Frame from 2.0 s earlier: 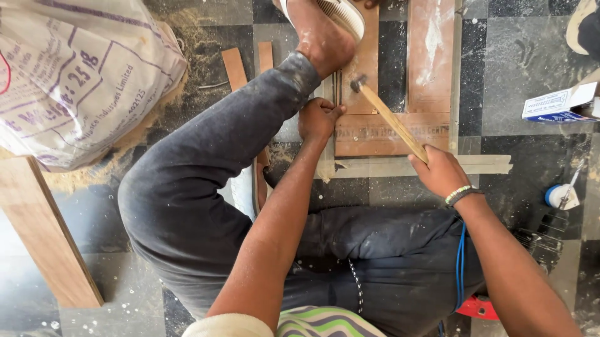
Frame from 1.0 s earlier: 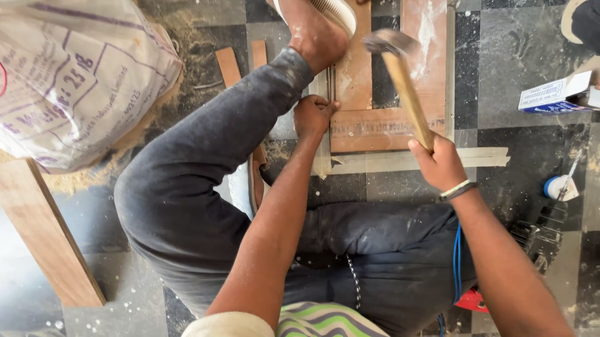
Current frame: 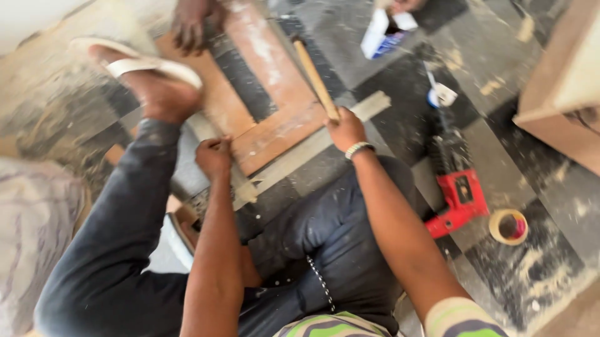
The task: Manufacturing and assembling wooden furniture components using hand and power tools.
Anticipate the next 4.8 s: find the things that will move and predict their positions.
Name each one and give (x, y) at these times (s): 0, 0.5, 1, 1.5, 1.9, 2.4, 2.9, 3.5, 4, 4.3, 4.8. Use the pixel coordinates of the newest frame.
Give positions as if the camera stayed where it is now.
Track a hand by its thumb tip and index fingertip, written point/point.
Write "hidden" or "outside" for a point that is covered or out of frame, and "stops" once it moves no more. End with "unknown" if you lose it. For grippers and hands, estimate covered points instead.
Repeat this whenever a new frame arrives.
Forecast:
wooden-handled hammer: (317, 82) (335, 107) stops
small metal nail: hidden hidden hidden hidden (282, 142) (245, 124) (239, 123) (243, 124) (244, 123) (244, 124) (239, 125)
left hand: (228, 136)/(218, 141) (234, 140)/(224, 145) (240, 144)/(229, 152) (252, 145)/(236, 153) (273, 142)/(267, 138) (237, 123)/(237, 120) (227, 118)/(226, 114) (232, 120)/(230, 116) stops
right hand: (326, 119)/(333, 114) (377, 78)/(376, 74) (409, 49)/(412, 46) unknown

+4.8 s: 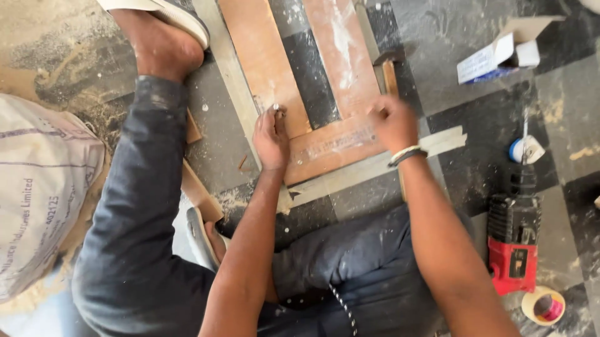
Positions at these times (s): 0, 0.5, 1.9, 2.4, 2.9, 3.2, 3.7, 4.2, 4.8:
wooden-handled hammer: (396, 122) (394, 123) (321, 158) (321, 147) (340, 176) (357, 207) (370, 229) (329, 179) (320, 171)
left hand: (278, 112)/(280, 108) (282, 113)/(280, 106) (277, 113)/(277, 104) (278, 111)/(278, 104) (277, 114)/(276, 106) (276, 132)/(268, 111) (274, 134)/(261, 131) (275, 104)/(259, 102) (278, 105)/(262, 105)
right hand: (370, 113)/(374, 104) (387, 107)/(398, 113) (319, 168)/(324, 146) (321, 169)/(325, 143) (335, 187)/(330, 168) (349, 214)/(339, 192) (360, 248)/(359, 233) (326, 204)/(328, 201) (328, 195)/(329, 192)

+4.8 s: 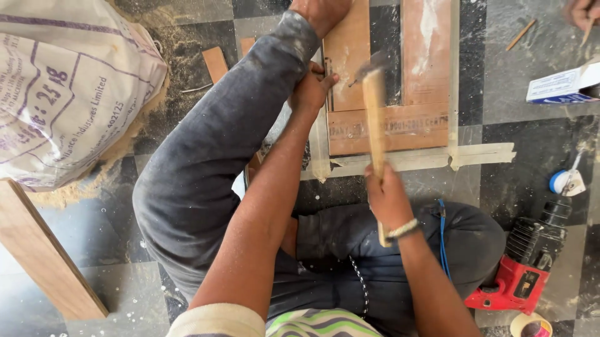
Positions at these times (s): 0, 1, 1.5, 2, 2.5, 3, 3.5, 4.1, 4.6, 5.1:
wooden-handled hammer: (377, 145) (380, 152) (398, 130) (417, 122) (518, 98) (530, 62) (525, 76) (399, 98) (424, 98) (460, 80)
left hand: (339, 78)/(322, 74) (340, 77)/(322, 74) (339, 80)/(323, 74) (339, 81)/(323, 76) (334, 104)/(325, 95) (332, 103)/(318, 97) (332, 104)/(317, 97) (330, 102)/(313, 95) (331, 103)/(312, 92) (326, 101)/(305, 90)
right hand: (375, 171)/(376, 170) (364, 177)/(363, 178) (378, 175)/(379, 175) (392, 165)/(392, 165) (443, 150)/(438, 157) (463, 123)/(458, 132) (442, 131)/(440, 142) (425, 134)/(428, 134) (441, 138)/(446, 143) (444, 132)/(445, 130)

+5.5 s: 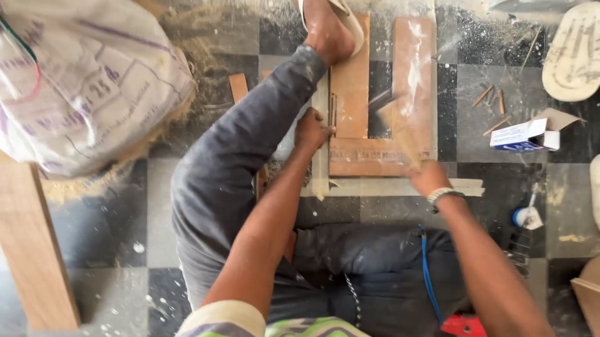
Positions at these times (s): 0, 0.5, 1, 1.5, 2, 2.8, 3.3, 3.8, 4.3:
wooden-handled hammer: (405, 139) (445, 144) (433, 157) (441, 150) (444, 154) stops
red and black power drill: (516, 267) (516, 267) (516, 267) (516, 267) (516, 267) (516, 267) (516, 267) (516, 267) (515, 285)
left hand: (334, 133)/(319, 123) (330, 138)/(321, 133) (332, 159)/(319, 143) (356, 126)/(332, 102) (377, 71)/(344, 34) (372, 68)/(342, 29) (352, 136)/(331, 105) (363, 179)/(341, 137) (362, 179)/(343, 137)
right hand: (419, 166)/(422, 166) (437, 163)/(437, 168) (429, 180)/(442, 170) (433, 151)/(447, 141) (423, 142)/(432, 134) (422, 136)/(429, 129) (514, 213)/(511, 209) (478, 323)/(475, 322) (463, 295)/(468, 305)

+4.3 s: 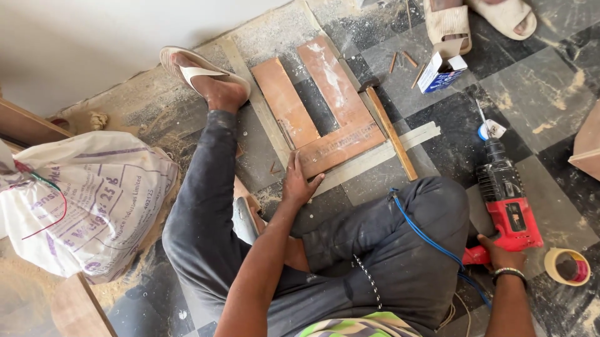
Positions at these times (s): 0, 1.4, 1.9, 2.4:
red and black power drill: (506, 198) (534, 186) hidden hidden
left hand: (325, 176)/(294, 152) (321, 156)/(300, 142) (311, 148)/(298, 142) (324, 160)/(309, 147)
right hand: (480, 236)/(494, 244) (546, 223)/(550, 222) unknown

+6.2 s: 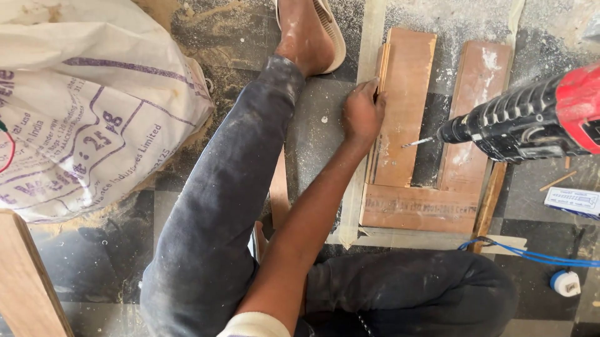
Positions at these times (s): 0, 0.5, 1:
left hand: (386, 95)/(376, 80) (394, 115)/(366, 96) (379, 117)/(360, 102)

